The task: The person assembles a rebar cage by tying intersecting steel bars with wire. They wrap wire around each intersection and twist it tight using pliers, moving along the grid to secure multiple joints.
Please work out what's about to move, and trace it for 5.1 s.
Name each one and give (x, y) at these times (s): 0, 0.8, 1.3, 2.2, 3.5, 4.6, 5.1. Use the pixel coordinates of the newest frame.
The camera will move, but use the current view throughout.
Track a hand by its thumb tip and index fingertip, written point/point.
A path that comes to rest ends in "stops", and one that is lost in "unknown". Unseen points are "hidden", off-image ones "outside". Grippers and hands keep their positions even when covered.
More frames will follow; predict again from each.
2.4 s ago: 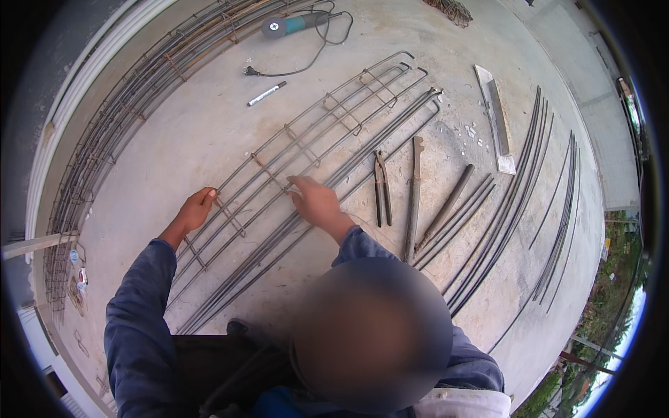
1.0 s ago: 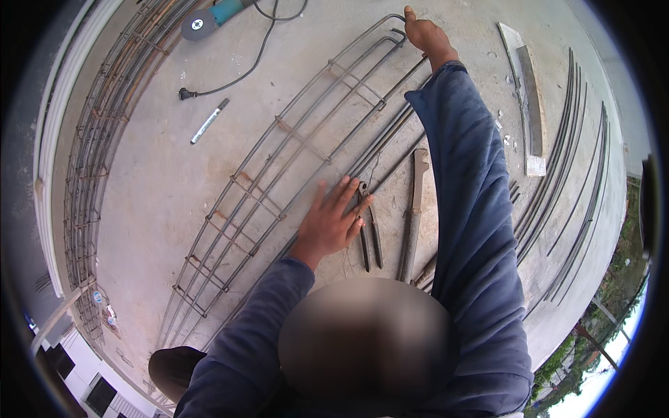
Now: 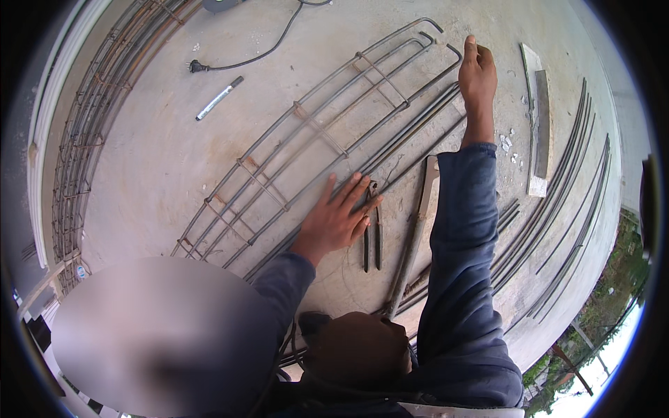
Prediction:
thin tie wire: hidden (249, 255) (234, 309) (202, 234) (197, 234) (171, 261) (169, 264)
left hand: (369, 219)/(382, 196) (232, 294)/(255, 291) (218, 293)/(219, 278) (237, 261)/(229, 261) (229, 264)/(241, 257) (201, 289)/(195, 288) (197, 295)/(195, 293)
right hand: (470, 37)/(471, 49) (273, 187)/(269, 181) (226, 302)/(227, 300) (185, 232)/(184, 219) (183, 241)/(192, 228) (166, 265)/(165, 256) (163, 269)/(165, 257)

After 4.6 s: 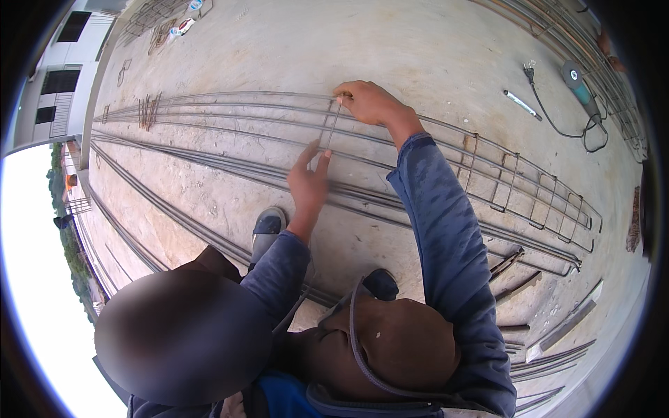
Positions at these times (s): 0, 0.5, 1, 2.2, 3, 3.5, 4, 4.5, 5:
thin tie wire: (342, 103) (335, 101) (356, 98) (390, 165) (390, 164) (392, 165) (393, 166) (394, 169) (393, 178)
long rebar cage: (385, 141) (385, 141) (385, 141) (385, 141) (385, 141) (385, 141) (385, 141) (385, 141) (430, 151)
rectangular steel stirrup: hidden hidden (392, 158) (399, 136) (399, 135) (409, 137) (399, 138) (409, 142) (407, 143)
rectangular steel stirrup: (329, 125) (327, 125) (331, 124) (343, 127) stops
left hand: (327, 152)/(316, 144) (318, 151)/(313, 148) (322, 157)/(317, 149) (386, 170)/(386, 172) (394, 174)/(393, 174) (388, 174)/(393, 176) (394, 172)/(403, 176) (392, 172)/(393, 185) (389, 172)/(386, 182)
right hand: (338, 98)/(339, 92) (329, 97)/(335, 93) (358, 98)/(370, 89) (389, 153)/(402, 139) (392, 146)/(394, 140) (402, 161)/(408, 165) (396, 173)/(397, 181) (398, 174)/(396, 190) (396, 185)/(395, 194)

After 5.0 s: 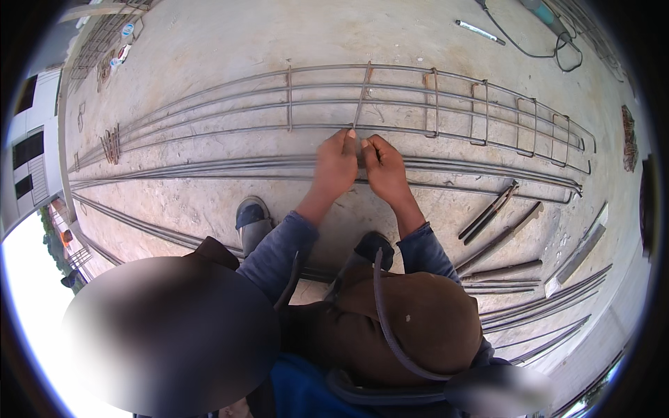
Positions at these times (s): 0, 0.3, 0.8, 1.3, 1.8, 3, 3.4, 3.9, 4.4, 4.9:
thin tie wire: (359, 136) (358, 132) (356, 133) (363, 135) (368, 134) (363, 133) (362, 133) (358, 133) (363, 137) (364, 124)
left hand: (352, 131)/(352, 143) (355, 131)/(351, 139) (351, 130)/(363, 142) (353, 129)/(364, 134) (361, 127)/(369, 145) (359, 125)/(357, 144) (358, 129)/(351, 146) (359, 135)/(351, 146) (359, 135)/(348, 146) (364, 130)/(352, 142)
right hand: (364, 143)/(365, 152) (364, 133)/(363, 138) (361, 142)/(359, 149) (367, 145)/(366, 143) (371, 144)/(371, 145) (371, 146)/(370, 143) (368, 135)/(365, 139) (365, 134)/(364, 136) (372, 145)/(362, 140) (370, 116)/(374, 116)

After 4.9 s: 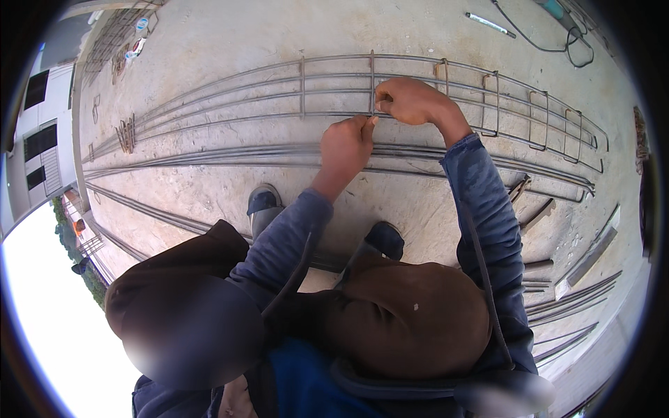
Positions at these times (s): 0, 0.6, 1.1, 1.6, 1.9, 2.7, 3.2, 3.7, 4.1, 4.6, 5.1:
long-handled steel pliers: (518, 188) (518, 188) (518, 188) (518, 188) (518, 188) (518, 188) (518, 188) (518, 188) (518, 188) (518, 188) (500, 198)
thin tie wire: (375, 114) (376, 122) (379, 136) (370, 118) (387, 119) (396, 123) (381, 118) (376, 136) (382, 176) (378, 150) (382, 142)
left hand: (375, 120)/(364, 132) (370, 126)/(379, 133) (381, 160)/(392, 157) (347, 125)/(344, 122) (387, 115)/(379, 118) (385, 120)/(380, 125) (385, 120)/(379, 124) (381, 114)/(380, 106) (372, 140)/(380, 148) (377, 138)/(390, 141) (376, 138)/(388, 143)
right hand: (381, 107)/(385, 107) (389, 136)/(377, 120) (387, 134)/(380, 120) (382, 136)/(384, 120) (385, 142)/(388, 125) (405, 128)/(409, 133) (384, 122)/(377, 132) (364, 165)/(359, 162) (384, 268)/(383, 266) (479, 251)/(492, 250) (487, 207)/(490, 217)

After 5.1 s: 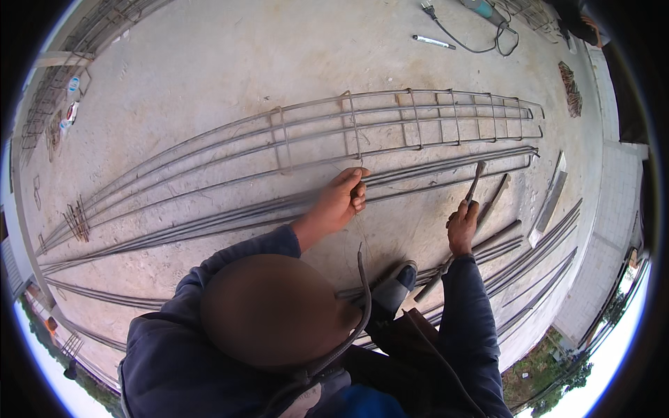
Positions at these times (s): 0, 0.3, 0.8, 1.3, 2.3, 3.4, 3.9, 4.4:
long-handled steel pliers: (471, 192) (397, 190) (398, 190) (391, 189) (383, 191) (432, 134) (403, 191) (393, 192)
left hand: (357, 172)/(368, 174) (361, 171)/(371, 174) (364, 172)/(374, 174) (367, 174)/(377, 175) (383, 169)/(387, 176) (424, 145)/(417, 120) (411, 200)/(409, 197) (404, 214)/(413, 210)
right hand: (459, 202)/(463, 209) (408, 216)/(412, 206) (405, 212)/(413, 187) (399, 216)/(404, 196) (391, 223)/(401, 196) (436, 111)/(426, 102) (412, 219)/(421, 212) (393, 224)/(403, 221)

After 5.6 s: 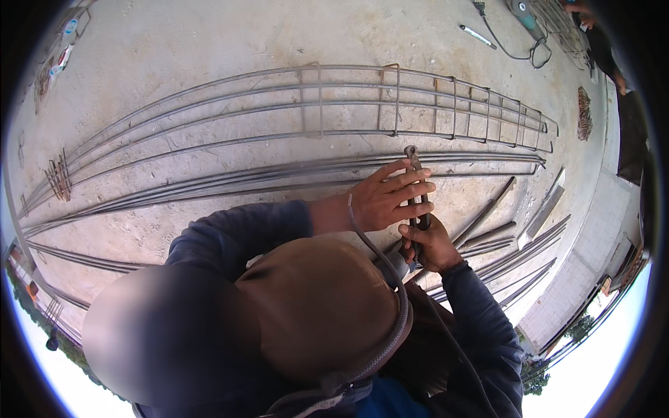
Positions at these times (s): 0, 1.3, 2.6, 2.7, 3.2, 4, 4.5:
thin tie wire: hidden (357, 181) (325, 128) (313, 123) (295, 133) (269, 126) (378, 100)
left hand: (408, 208)/(423, 201) (362, 164)/(361, 173) (303, 91)/(315, 85) (283, 84)/(298, 79) (271, 105)/(291, 107) (253, 100)/(267, 95) (357, 112)/(367, 120)
right hand: (398, 227)/(405, 220) (401, 199)/(407, 189) (339, 156)/(333, 178) (328, 146)/(320, 164) (298, 143)/(293, 158) (294, 169)/(293, 180) (393, 91)/(390, 86)

